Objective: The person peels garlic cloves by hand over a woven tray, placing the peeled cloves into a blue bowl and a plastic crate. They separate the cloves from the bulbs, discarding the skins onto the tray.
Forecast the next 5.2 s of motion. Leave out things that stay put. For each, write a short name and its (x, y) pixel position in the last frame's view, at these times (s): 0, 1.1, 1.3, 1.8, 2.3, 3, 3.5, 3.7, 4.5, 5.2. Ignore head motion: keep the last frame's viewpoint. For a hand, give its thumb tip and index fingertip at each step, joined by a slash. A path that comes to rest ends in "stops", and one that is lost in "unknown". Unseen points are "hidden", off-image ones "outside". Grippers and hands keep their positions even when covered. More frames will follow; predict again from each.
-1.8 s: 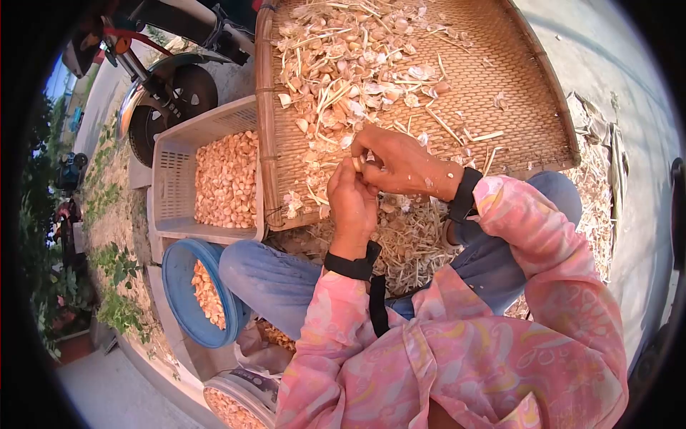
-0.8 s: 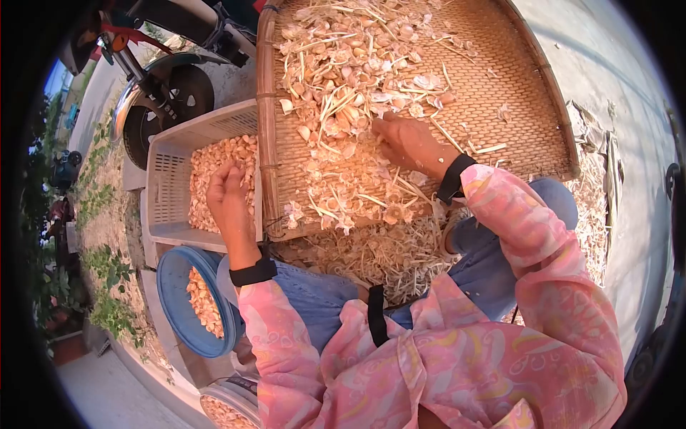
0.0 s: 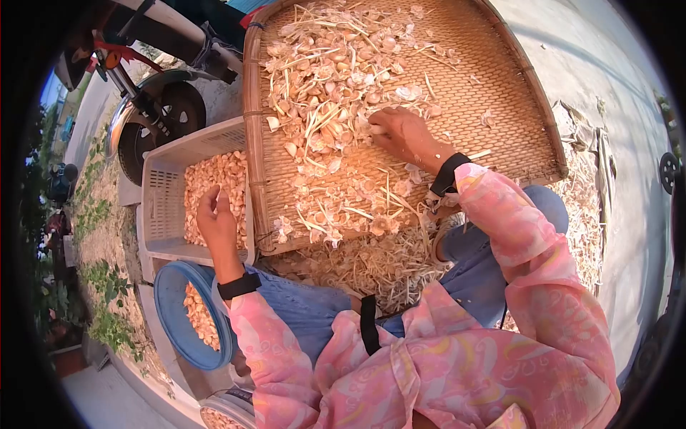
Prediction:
garlic piece with white skin: (375, 130) (353, 171) (358, 176) (357, 174) (350, 189) (228, 199) hidden hidden hidden hidden
tan garlic clove with papery skin: hidden hidden hidden hidden hidden (366, 145) (347, 170) (361, 164) hidden hidden
left hand: (224, 191)/(222, 185) (346, 173)/(353, 176) (343, 178)/(353, 178) (347, 175)/(356, 176) (339, 170)/(352, 170) (222, 199)/(226, 192) (347, 165)/(349, 169) (335, 174)/(343, 175) (335, 197)/(343, 178) (335, 180)/(343, 181)
right hand: (379, 136)/(372, 120) (354, 182)/(348, 175) (360, 179)/(354, 174) (355, 165)/(354, 175) (352, 174)/(352, 169) (371, 134)/(367, 150) (352, 171)/(354, 177) (363, 167)/(352, 168) (363, 143)/(356, 127) (344, 188)/(344, 184)

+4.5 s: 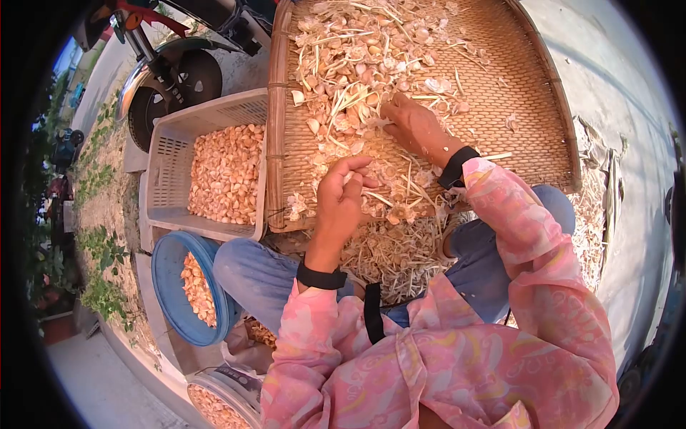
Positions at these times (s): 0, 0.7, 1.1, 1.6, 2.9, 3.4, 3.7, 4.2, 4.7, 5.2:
garlic clove with loose husk: hidden (370, 153) (235, 167) hidden hidden hidden hidden hidden hidden hidden
left hand: (360, 178)/(370, 160) (362, 161)/(370, 163) (242, 161)/(245, 162) (340, 140)/(336, 121) (415, 208)/(408, 182) outside outside (337, 167)/(337, 156) (357, 169)/(356, 161) (360, 346)/(383, 333)
right hand: (389, 128)/(384, 111) (375, 169)/(373, 165) (367, 161)/(358, 135) (398, 165)/(393, 150) (382, 132)/(377, 126) (327, 155)/(322, 149) (344, 164)/(335, 159) (348, 158)/(347, 153) (355, 158)/(365, 155) (350, 140)/(350, 134)

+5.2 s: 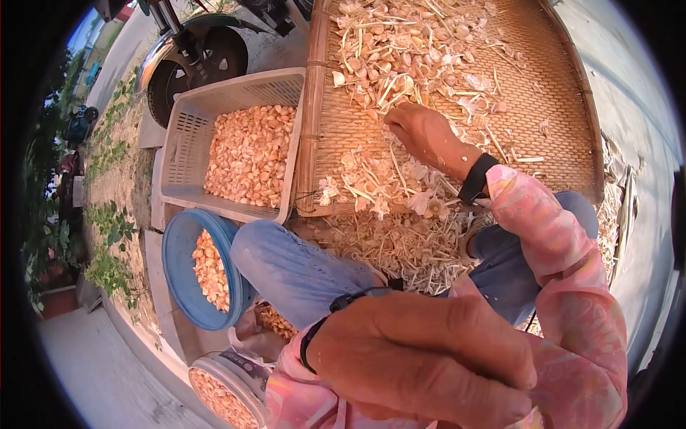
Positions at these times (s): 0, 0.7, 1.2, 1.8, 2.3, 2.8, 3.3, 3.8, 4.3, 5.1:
tan garlic clove: hidden hidden hidden (418, 125) (425, 121) (421, 139) (411, 155) (324, 155) hidden hidden
left hand: (459, 341)/(480, 326) outside (313, 157)/(303, 145) (414, 134)/(414, 127) (417, 132)/(419, 121) (414, 140)/(420, 132) (402, 149)/(415, 147) (314, 143)/(326, 138) (413, 139)/(421, 142) unknown
right hand: (394, 127)/(393, 121) (317, 84)/(308, 77) (398, 129)/(396, 127) (422, 136)/(429, 127) (436, 129)/(440, 131) (430, 148)/(435, 142) (422, 165)/(424, 159) (446, 134)/(447, 129) (433, 134)/(431, 123) (437, 118)/(434, 110)

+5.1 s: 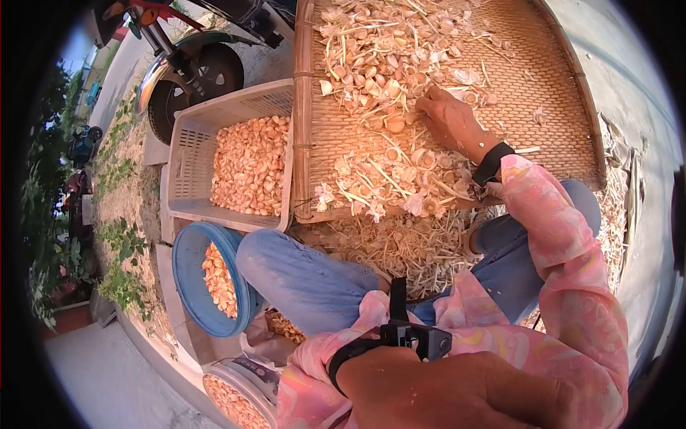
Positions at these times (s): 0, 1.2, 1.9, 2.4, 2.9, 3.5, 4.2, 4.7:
orange-tinted garlic clove: hidden hidden hidden hidden hidden hidden (412, 133) (397, 140)
right hand: (424, 117)/(421, 109) (414, 123)/(403, 105) (402, 145)/(395, 138) (397, 134)/(385, 122) (420, 110)/(416, 105) (424, 122)/(425, 114) (422, 134)/(421, 130) (421, 144)/(428, 151)

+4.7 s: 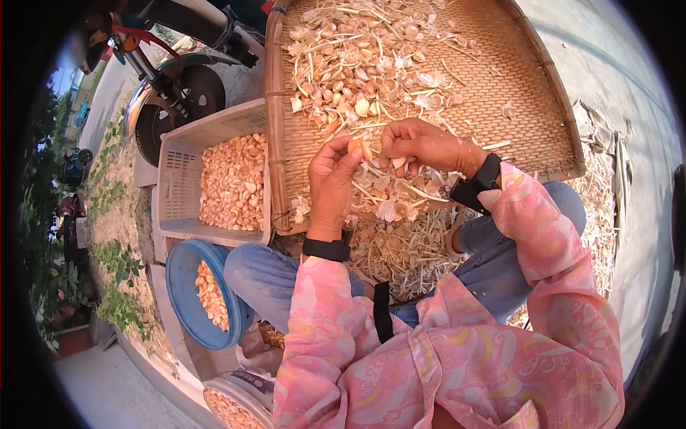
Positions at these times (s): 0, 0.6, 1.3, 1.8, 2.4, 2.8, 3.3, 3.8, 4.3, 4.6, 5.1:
orange-tinted garlic clove: (359, 149) (361, 171) (373, 163) (377, 191) hidden hidden hidden hidden hidden hidden hidden
dry garlic stalk: hidden hidden hidden hidden hidden hidden (382, 189) (336, 184) (373, 183) (359, 215) (361, 227)
cream garlic clove: hidden hidden hidden hidden hidden hidden hidden hidden (370, 140) (355, 167) (356, 183)
left hand: (358, 151)/(354, 139) (354, 167)/(366, 155) (364, 157)/(373, 156) (353, 179)/(374, 173) (226, 168)/(225, 160) (364, 142)/(354, 137) (378, 159)/(372, 153) (329, 156)/(330, 141) (370, 140)/(372, 132) (347, 162)/(358, 158) outside
right hand: (379, 151)/(389, 157) (385, 159)/(383, 159) (371, 146)/(373, 147) (394, 133)/(398, 123) (368, 136)/(367, 131) (385, 145)/(385, 142) (364, 138)/(379, 138) (381, 119)/(374, 111) (375, 144)/(374, 135) (394, 135)/(395, 130) (385, 138)/(386, 131)

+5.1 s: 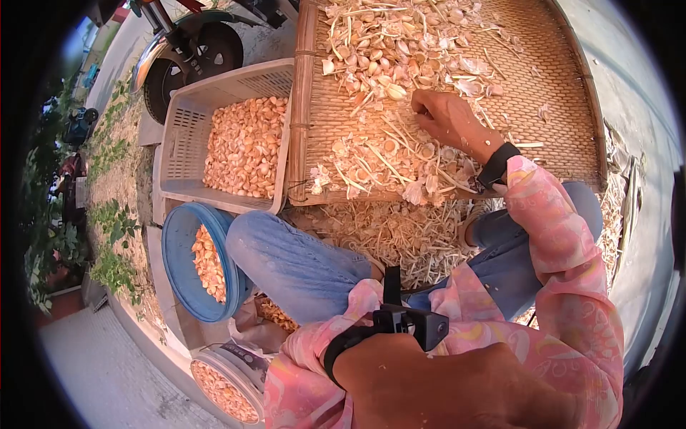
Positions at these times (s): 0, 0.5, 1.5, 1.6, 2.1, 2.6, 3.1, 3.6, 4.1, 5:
dry garlic stalk: (396, 208) (399, 223) hidden hidden hidden hidden hidden hidden hidden hidden
cream garlic clove: (397, 158) (397, 177) hidden hidden hidden hidden hidden hidden hidden hidden
left hand: outside (371, 163)/(400, 159) (207, 268)/(206, 276) (212, 263)/(201, 274) (410, 140)/(397, 123) (407, 125)/(420, 136) (229, 144)/(226, 138) (410, 95)/(411, 79) (416, 116)/(412, 99) unknown
right hand: (423, 116)/(426, 109) (418, 126)/(418, 117) (437, 106)/(428, 95) (438, 104)/(435, 96) (437, 125)/(437, 118) (425, 138)/(425, 133) (497, 101)/(491, 92) (447, 116)/(443, 100) (459, 138)/(456, 127) (428, 118)/(424, 106)

